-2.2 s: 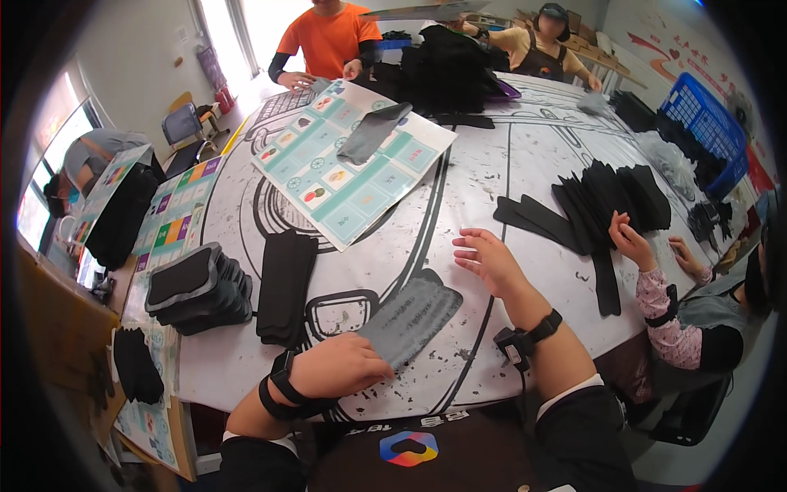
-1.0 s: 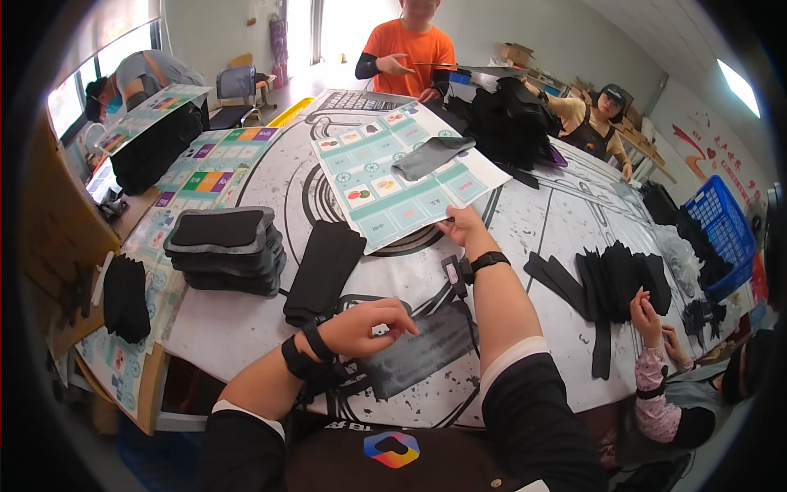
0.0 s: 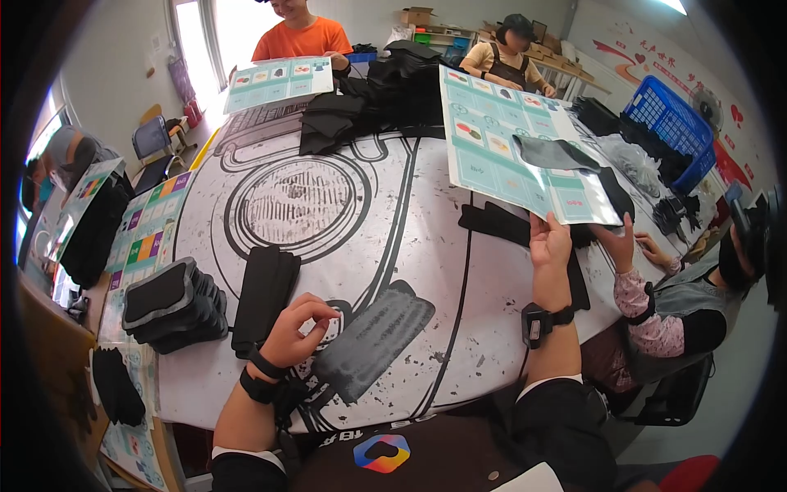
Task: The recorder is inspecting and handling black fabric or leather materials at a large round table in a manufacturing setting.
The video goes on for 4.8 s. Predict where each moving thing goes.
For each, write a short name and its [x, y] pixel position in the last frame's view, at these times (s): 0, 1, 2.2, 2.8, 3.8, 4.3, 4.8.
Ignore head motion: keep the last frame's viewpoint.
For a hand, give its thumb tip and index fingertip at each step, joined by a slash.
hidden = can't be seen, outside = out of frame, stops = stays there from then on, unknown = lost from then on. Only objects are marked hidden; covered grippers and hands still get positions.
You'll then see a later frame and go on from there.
teal fruit-picture board: [523, 148] [542, 140] [333, 177] [108, 218] [140, 238] [149, 234] [149, 234]
left hand: [325, 323]/[336, 317] [325, 324]/[336, 319] [384, 331]/[381, 292] [83, 331]/[79, 311] [94, 313]/[99, 311] [119, 331]/[113, 310] [179, 364]/[168, 335]
right hand: [549, 211]/[554, 202] [560, 214]/[568, 205] [407, 296]/[412, 249] [497, 279]/[501, 243] [506, 289]/[506, 264] [491, 403]/[480, 402] [612, 480]/outside

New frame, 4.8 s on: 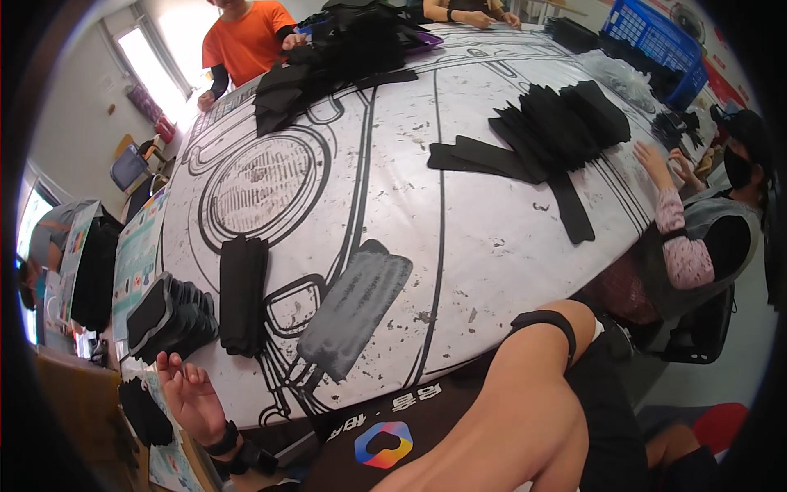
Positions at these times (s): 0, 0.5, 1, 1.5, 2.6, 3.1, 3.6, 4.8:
left hand: [176, 376]/[162, 351] [176, 382]/[161, 356] [183, 373]/[169, 346] [193, 370]/[179, 342] [331, 399]/[331, 385] [339, 396]/[344, 379] [308, 371]/[309, 361] [249, 336]/[235, 318]
right hand: outside outside outside outside [410, 237]/[392, 248] [413, 242]/[386, 246] [430, 247]/[416, 258] [411, 241]/[392, 240]

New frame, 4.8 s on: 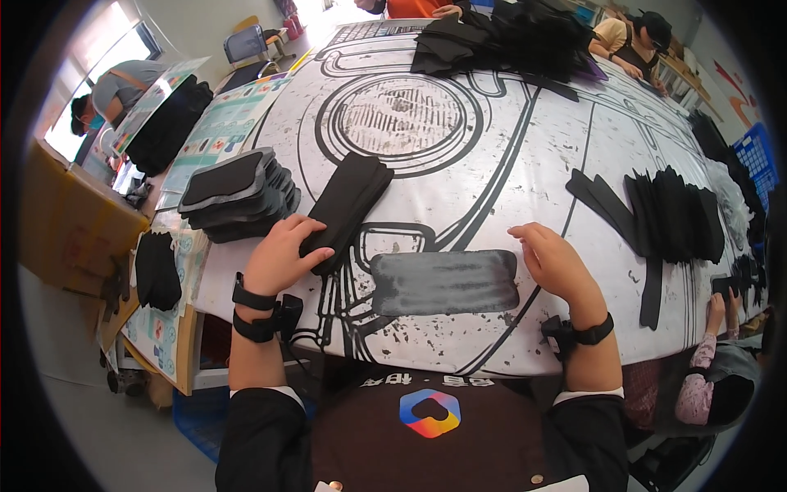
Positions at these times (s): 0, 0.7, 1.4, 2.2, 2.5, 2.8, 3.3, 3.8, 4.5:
black fabric piece: [347, 207] [344, 207] [332, 188] [321, 214] [332, 214] [396, 258] [413, 270] stops
left hand: [327, 251]/[320, 227] [309, 233]/[313, 225] [286, 232]/[295, 213] [251, 259]/[254, 238] [260, 260]/[261, 242] [315, 284]/[321, 281] [332, 294]/[341, 291] [336, 292]/[339, 289] [335, 290]/[343, 285]
right hand: [529, 245]/[514, 235] [524, 247]/[513, 239] [512, 254]/[501, 249] [521, 256]/[509, 251] [520, 258]/[508, 250] [518, 269]/[493, 267] [528, 279]/[552, 286] [548, 241]/[571, 198] [537, 271]/[519, 243]

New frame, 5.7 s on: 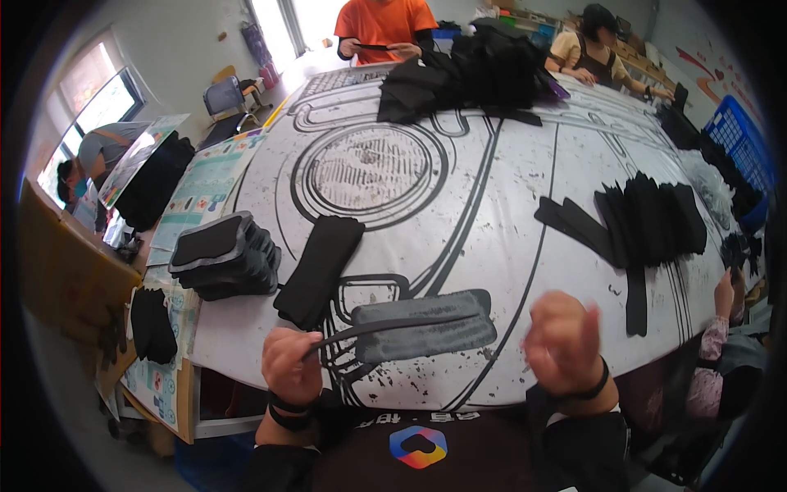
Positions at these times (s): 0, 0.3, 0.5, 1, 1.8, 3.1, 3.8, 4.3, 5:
black fabric piece: [391, 325] [378, 325] [371, 283] [293, 136] [428, 277] [401, 312] [396, 305] [390, 302] [375, 285]
left hand: [313, 345]/[305, 339] [293, 346]/[300, 338] [288, 327]/[280, 300] [291, 208]/[262, 158] [380, 373]/[377, 338] [338, 341]/[331, 357] [318, 323]/[320, 343] [300, 317]/[305, 334] [297, 310]/[294, 331]
right hand: [529, 349]/[577, 301] [541, 370]/[600, 280] [514, 374]/[567, 298] [498, 333]/[519, 281] [505, 257]/[503, 244] [475, 319]/[474, 314] [470, 320]/[470, 317] [470, 319]/[469, 318] [443, 299]/[438, 295]

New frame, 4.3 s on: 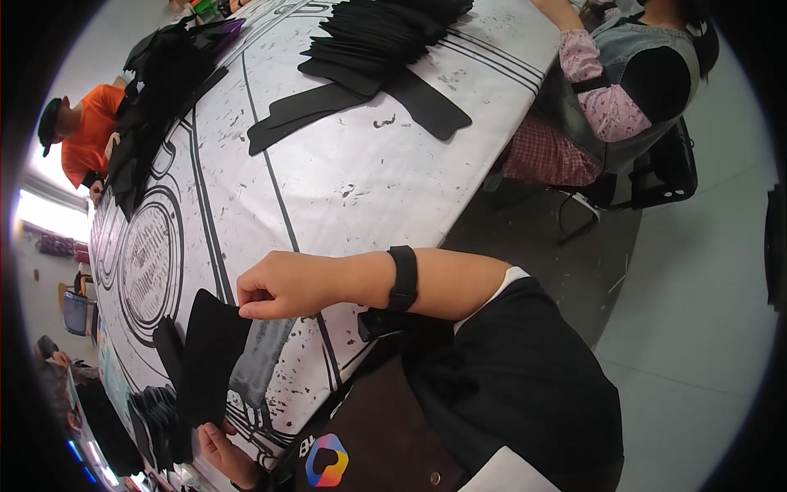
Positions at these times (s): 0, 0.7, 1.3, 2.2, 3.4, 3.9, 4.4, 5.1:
black fabric piece: [211, 359] [193, 359] [178, 345] [237, 358] [233, 367] [233, 403] [211, 396] [244, 360]
left hand: [202, 422]/[221, 427] [193, 422]/[215, 432] [176, 416]/[188, 420] [237, 418]/[252, 427] [233, 431]/[244, 420] [245, 442]/[261, 449] [232, 460]/[221, 421] [246, 429]/[258, 426]
right hand: [248, 317]/[256, 311] [227, 320]/[229, 316] [217, 303]/[220, 299] [270, 316]/[276, 312] [270, 314]/[271, 309] [196, 83]/[207, 38] [200, 210]/[197, 193] [282, 310]/[286, 298]

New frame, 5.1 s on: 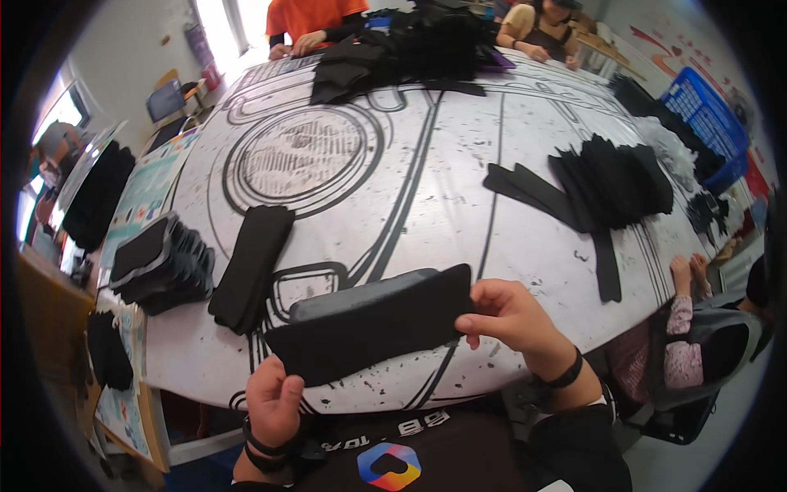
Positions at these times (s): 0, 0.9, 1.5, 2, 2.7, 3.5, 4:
left hand: [296, 377]/[302, 380] [315, 355]/[319, 366] [321, 359]/[315, 366] [313, 346]/[313, 357] [314, 342]/[308, 357] [307, 343]/[304, 359] [308, 345]/[305, 360]
right hand: [457, 324]/[460, 318] [457, 308]/[459, 315] [457, 321]/[462, 321] [452, 310]/[457, 314] [442, 314]/[453, 318] stops

